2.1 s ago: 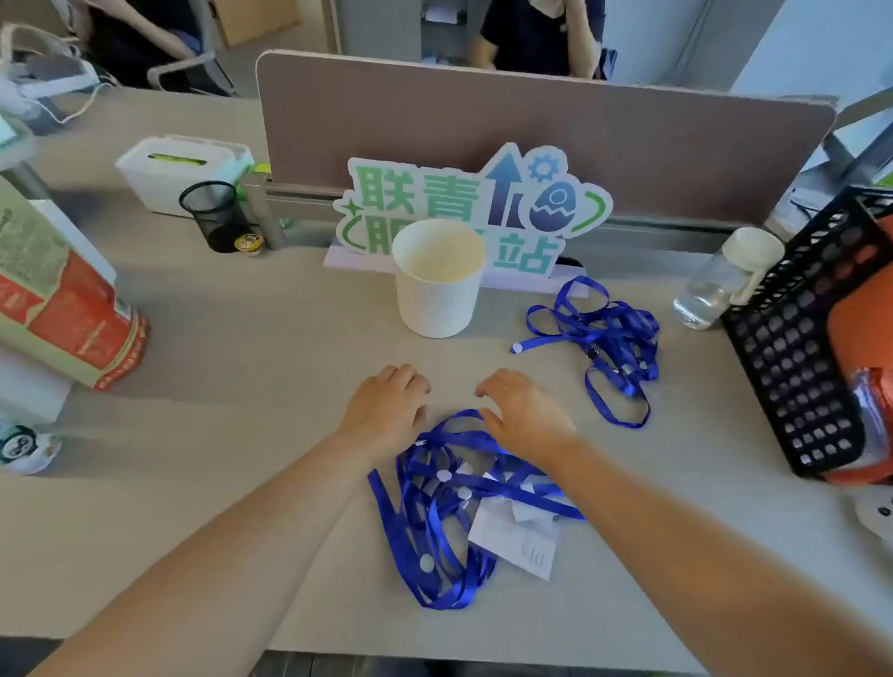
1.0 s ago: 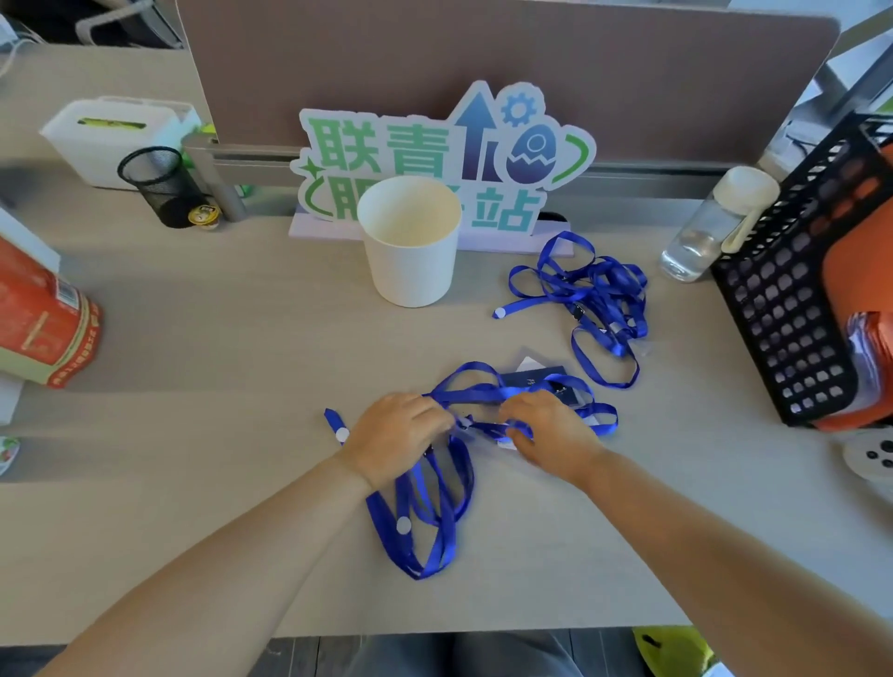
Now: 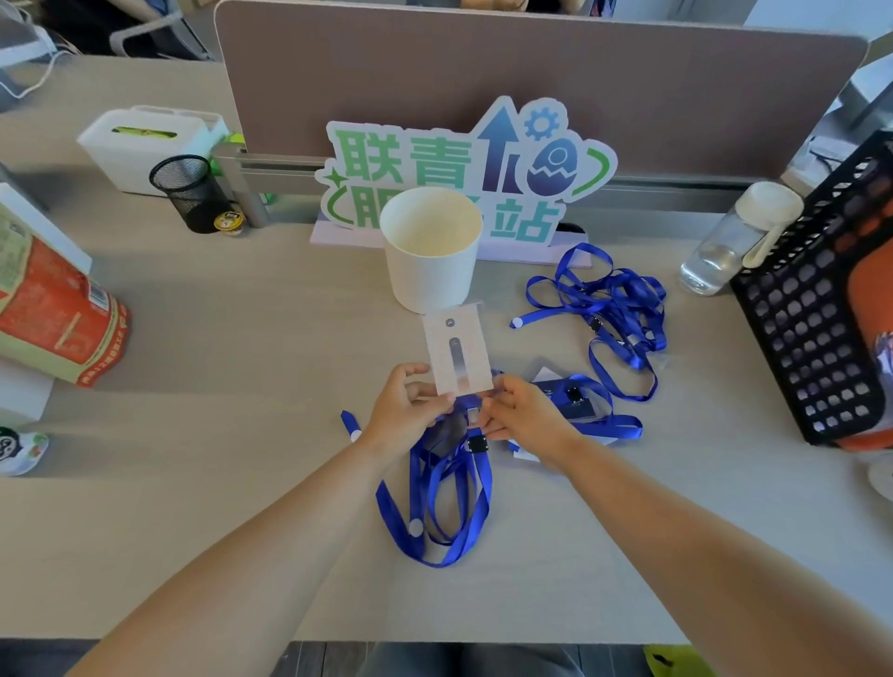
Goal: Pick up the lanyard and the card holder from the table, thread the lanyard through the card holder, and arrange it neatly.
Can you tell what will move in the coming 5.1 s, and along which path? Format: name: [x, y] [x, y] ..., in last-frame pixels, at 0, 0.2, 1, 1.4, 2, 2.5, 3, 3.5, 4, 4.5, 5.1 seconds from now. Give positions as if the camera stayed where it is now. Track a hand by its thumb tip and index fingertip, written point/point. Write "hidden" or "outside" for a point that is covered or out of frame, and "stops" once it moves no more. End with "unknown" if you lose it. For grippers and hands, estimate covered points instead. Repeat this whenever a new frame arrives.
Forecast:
clear card holder with white printed card: [458, 349] [444, 351] [408, 377] [414, 381] [418, 414] [416, 421] [410, 428] [408, 423] [414, 429] [419, 429] [439, 431]
blue lanyard: [435, 489] [436, 488] [444, 476] [446, 477] [447, 498] [447, 498] [445, 506] stops
left hand: [451, 393]/[433, 370] [444, 389]/[422, 360] [452, 402]/[458, 377] [452, 397]/[456, 391] [459, 417]/[461, 405] [444, 412]/[450, 406] [443, 412]/[451, 426] [446, 412]/[443, 419] [441, 409]/[442, 433] [454, 422]/[443, 416] [444, 412]/[443, 403]
right hand: [483, 401]/[476, 398] [466, 410]/[468, 398] [460, 412]/[470, 399] [467, 404]/[478, 391] [459, 415]/[476, 406] [453, 414]/[468, 414] [452, 415]/[473, 416] [455, 416]/[475, 416] [458, 415]/[480, 418] stops

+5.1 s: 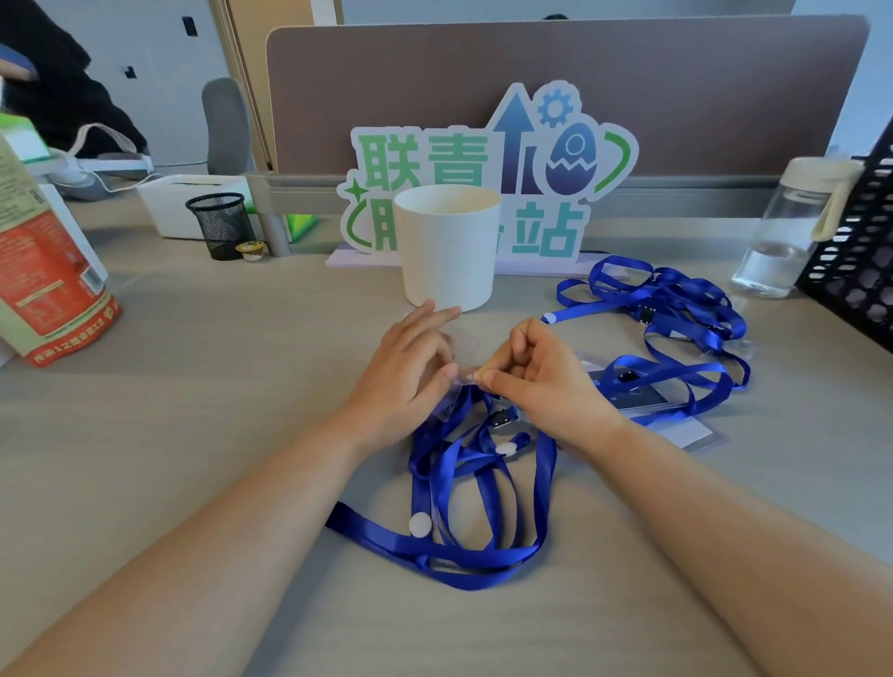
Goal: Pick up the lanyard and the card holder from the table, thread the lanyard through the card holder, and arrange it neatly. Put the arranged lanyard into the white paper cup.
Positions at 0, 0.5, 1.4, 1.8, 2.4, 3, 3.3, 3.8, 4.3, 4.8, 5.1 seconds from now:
clear card holder with white printed card: [449, 356] [347, 371] [318, 408] [268, 365] [313, 324] [385, 297] [384, 304] [392, 308] [454, 318] [510, 344] [541, 341]
blue lanyard: [453, 496] [448, 477] [399, 392] [343, 299] [415, 273] [444, 132] [446, 201] hidden hidden hidden hidden
blue lanyard: [653, 299] [653, 299] [653, 299] [653, 299] [653, 299] [653, 299] [653, 299] [653, 299] [653, 299] [608, 302] [624, 301]
left hand: [458, 363]/[458, 366] [406, 311]/[400, 339] [419, 341]/[418, 354] [320, 255]/[332, 261] [346, 199]/[385, 216] [372, 204]/[372, 247] [374, 211]/[370, 258] [385, 215]/[385, 258] [486, 223]/[461, 277] [554, 285]/[537, 310] [580, 316]/[563, 323]
right hand: [481, 375]/[514, 356] [488, 348]/[498, 346] [467, 255]/[453, 197] [476, 295]/[439, 279] [397, 312]/[412, 324] [460, 152]/[467, 162] [459, 196]/[459, 186] [473, 179]/[459, 181] [574, 284]/[558, 279] [649, 323]/[625, 303] [665, 339]/[641, 321]

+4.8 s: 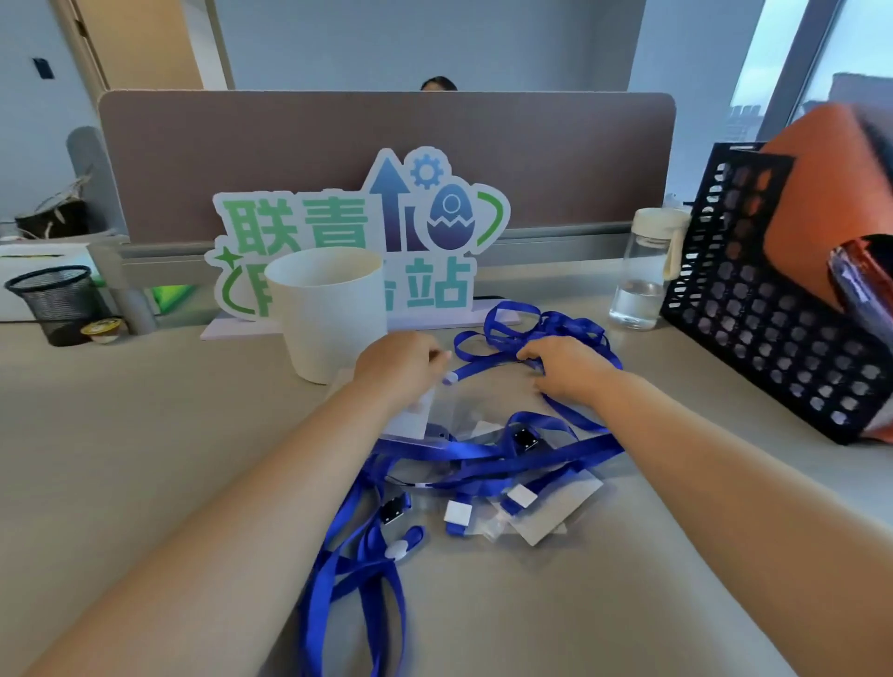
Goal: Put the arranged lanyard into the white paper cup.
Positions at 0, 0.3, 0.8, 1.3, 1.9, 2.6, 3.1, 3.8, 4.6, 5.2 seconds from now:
clear card holder with white printed card: [405, 415] [442, 400] [459, 407] [398, 353] [368, 357] [417, 400] [291, 411] [138, 502] [133, 488] [167, 471]
blue lanyard: [502, 352] [529, 346] [532, 347] [531, 274] [511, 275] [515, 372] [341, 367] [197, 508] [149, 550] [125, 572]
left hand: [442, 348]/[428, 375] [475, 371]/[462, 378] [486, 379]/[474, 388] [469, 303]/[471, 300] [408, 273]/[407, 277] [499, 333]/[495, 344] [324, 311]/[331, 329] [156, 380]/[151, 410] [149, 455]/[143, 444] [203, 476]/[171, 440]
right hand: [539, 373]/[516, 354] [555, 388]/[532, 370] [549, 368]/[529, 349] [539, 298]/[566, 297] [581, 300]/[577, 309] [513, 309]/[504, 295] [467, 336]/[469, 343] [336, 369]/[303, 381] [260, 412]/[236, 416] [228, 423]/[222, 430]

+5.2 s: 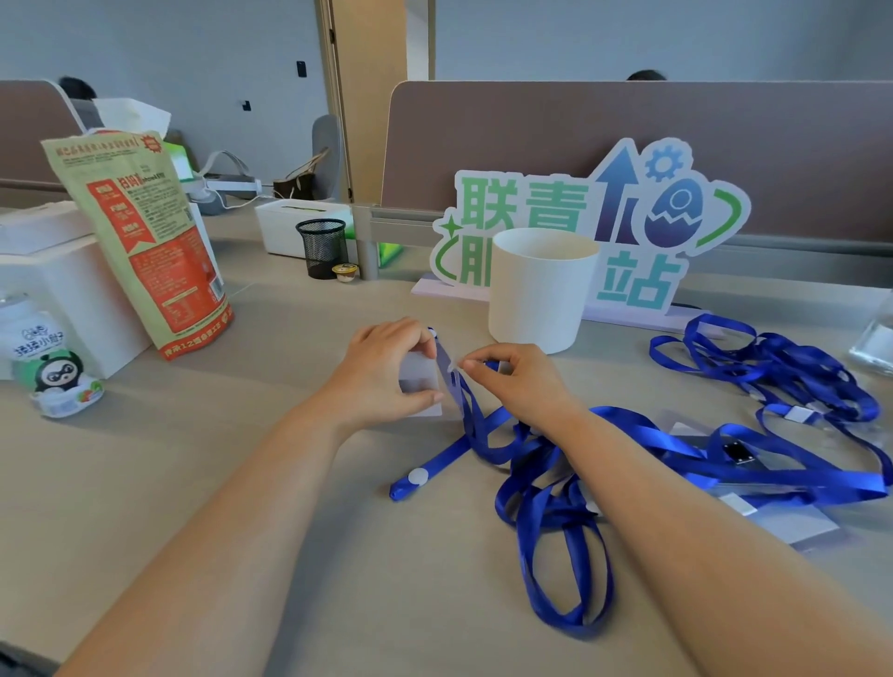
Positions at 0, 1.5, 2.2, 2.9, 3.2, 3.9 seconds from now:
clear card holder with white printed card: [420, 381] [408, 387] [415, 381] [421, 372] [367, 397] [131, 512]
blue lanyard: [472, 426] [470, 426] [469, 424] [469, 425] [465, 418] [313, 399]
left hand: [441, 394]/[429, 358] [457, 378]/[430, 346] [451, 378]/[457, 376] [456, 369]/[447, 372] [413, 357]/[411, 362] [205, 449]/[186, 432]
right hand: [466, 357]/[456, 362] [453, 381]/[455, 386] [448, 381]/[457, 388] [452, 379]/[454, 388] [443, 382]/[446, 370] [326, 378]/[307, 388]

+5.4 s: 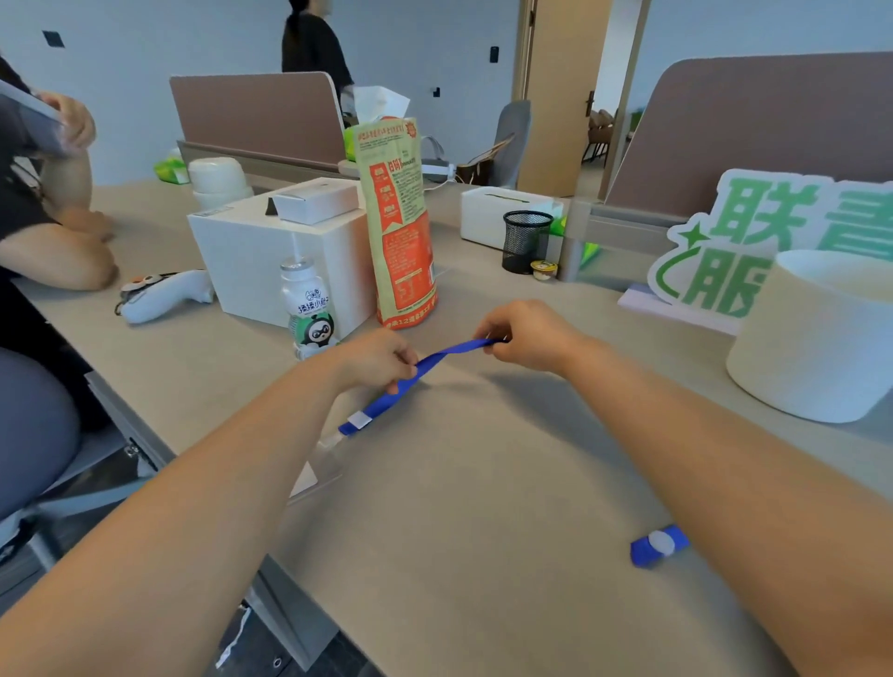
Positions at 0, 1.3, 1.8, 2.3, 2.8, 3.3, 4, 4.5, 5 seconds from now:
clear card holder with white printed card: [307, 477] [307, 477] [307, 477] [307, 477] [307, 477] [307, 477] [299, 463] [298, 446] [284, 439]
blue lanyard: [433, 360] [460, 344] [454, 359] [452, 356] [445, 343] [444, 341] [439, 340] [436, 337] [428, 329]
left hand: [410, 368]/[415, 369] [446, 355]/[436, 364] [443, 362]/[434, 361] [443, 366]/[449, 355] [434, 352]/[447, 338] [430, 349]/[441, 335] [335, 404]/[323, 406] [290, 417]/[298, 416] [278, 408]/[287, 397]
right hand: [494, 346]/[478, 339] [532, 290]/[519, 283] [507, 325]/[509, 302] [460, 332]/[474, 313] [450, 332]/[457, 317] [458, 320]/[471, 310] [393, 376]/[422, 375] [384, 376]/[410, 358] [384, 371]/[402, 346]

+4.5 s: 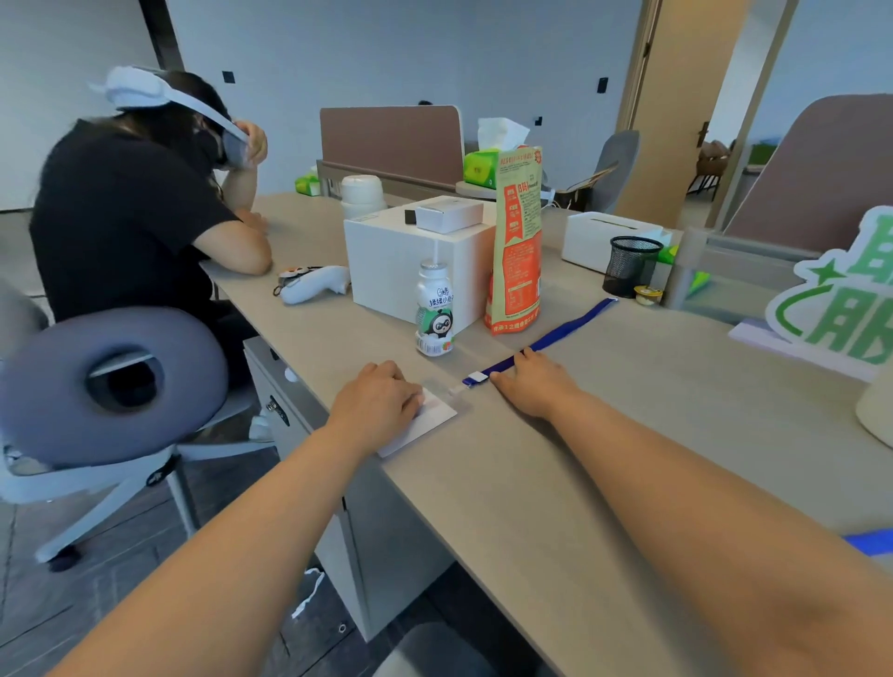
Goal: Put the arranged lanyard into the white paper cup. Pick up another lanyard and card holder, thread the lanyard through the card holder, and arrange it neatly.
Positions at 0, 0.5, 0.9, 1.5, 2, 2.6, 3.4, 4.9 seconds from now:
clear card holder with white printed card: [416, 417] [407, 409] [394, 408] [394, 408] [394, 408] hidden hidden hidden
blue lanyard: [541, 342] [535, 334] [561, 343] stops
clear card holder with dark blue card: hidden hidden hidden outside outside outside outside [876, 524]
blue lanyard: [869, 543] [869, 543] [869, 543] [864, 558] outside outside outside outside
left hand: [415, 391]/[418, 393] [406, 381]/[410, 375] [494, 391]/[497, 380] [815, 537]/[802, 513] [868, 579]/[858, 566] outside outside outside
right hand: [492, 370]/[513, 360] [493, 366]/[507, 347] [566, 389]/[575, 371] outside outside outside outside outside

